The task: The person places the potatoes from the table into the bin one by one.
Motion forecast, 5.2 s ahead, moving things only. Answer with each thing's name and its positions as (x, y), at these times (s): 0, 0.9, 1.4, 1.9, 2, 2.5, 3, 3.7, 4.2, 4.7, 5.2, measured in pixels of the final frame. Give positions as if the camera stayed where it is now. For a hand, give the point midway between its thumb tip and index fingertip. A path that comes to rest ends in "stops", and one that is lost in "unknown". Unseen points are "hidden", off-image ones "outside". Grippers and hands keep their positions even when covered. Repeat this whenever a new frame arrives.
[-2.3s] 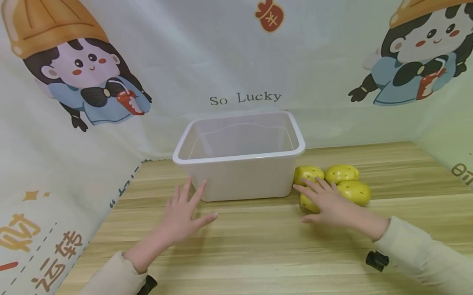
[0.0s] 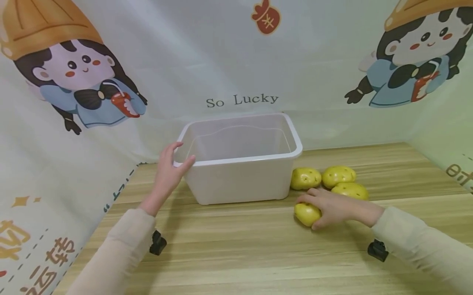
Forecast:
yellow potato: (310, 214) (320, 162) (308, 135) (289, 121) (286, 120) (271, 117) (264, 120) (256, 126) (255, 132) hidden hidden
right hand: (294, 209) (305, 163) (294, 138) (276, 124) (272, 124) (259, 120) (251, 123) (243, 128) (241, 134) (241, 130) (254, 128)

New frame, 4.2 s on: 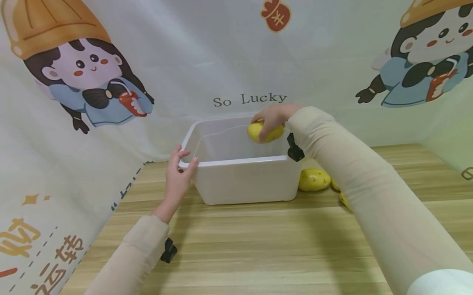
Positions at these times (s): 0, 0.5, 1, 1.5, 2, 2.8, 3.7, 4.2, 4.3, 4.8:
yellow potato: (345, 201) (345, 201) (345, 201) (345, 201) (345, 201) (345, 201) (360, 205) (359, 192) (358, 188) (353, 165)
right hand: (248, 134) (248, 130) (262, 127) (286, 141) (313, 163) (328, 191) (333, 198) (333, 183) (333, 180) (330, 161)

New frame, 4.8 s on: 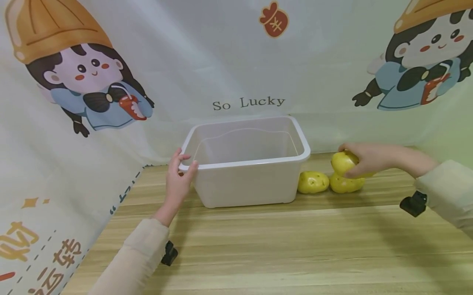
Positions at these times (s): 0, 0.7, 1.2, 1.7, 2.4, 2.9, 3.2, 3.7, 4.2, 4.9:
yellow potato: (347, 164) (334, 139) (319, 130) (303, 124) (280, 123) (272, 128) (269, 131) (267, 133) (267, 133) hidden
right hand: (328, 163) (314, 140) (300, 130) (285, 126) (264, 126) (256, 130) (254, 133) (251, 135) (250, 135) (252, 131)

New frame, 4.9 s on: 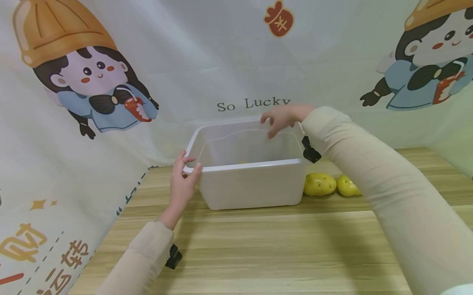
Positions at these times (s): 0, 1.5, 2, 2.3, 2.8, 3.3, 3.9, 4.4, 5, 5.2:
right hand: (257, 132) (308, 138) (319, 147) (322, 154) (325, 165) (328, 174) (329, 181) stops

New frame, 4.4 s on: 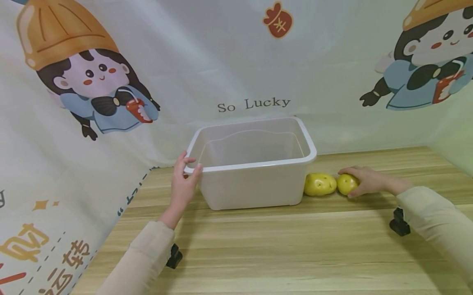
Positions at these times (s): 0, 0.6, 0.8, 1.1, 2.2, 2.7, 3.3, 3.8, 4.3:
yellow potato: (350, 184) (351, 184) (352, 182) (350, 175) (347, 152) (342, 135) (326, 125) (314, 121) (297, 124)
right hand: (329, 182) (331, 181) (331, 179) (330, 174) (326, 153) (320, 138) (304, 128) (293, 124) (277, 128)

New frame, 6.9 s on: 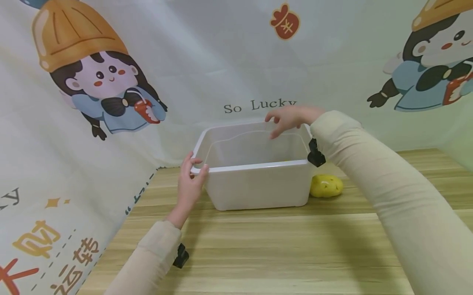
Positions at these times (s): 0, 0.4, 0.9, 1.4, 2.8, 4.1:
right hand: (260, 131) (266, 127) (282, 126) (297, 130) (316, 153) (314, 179)

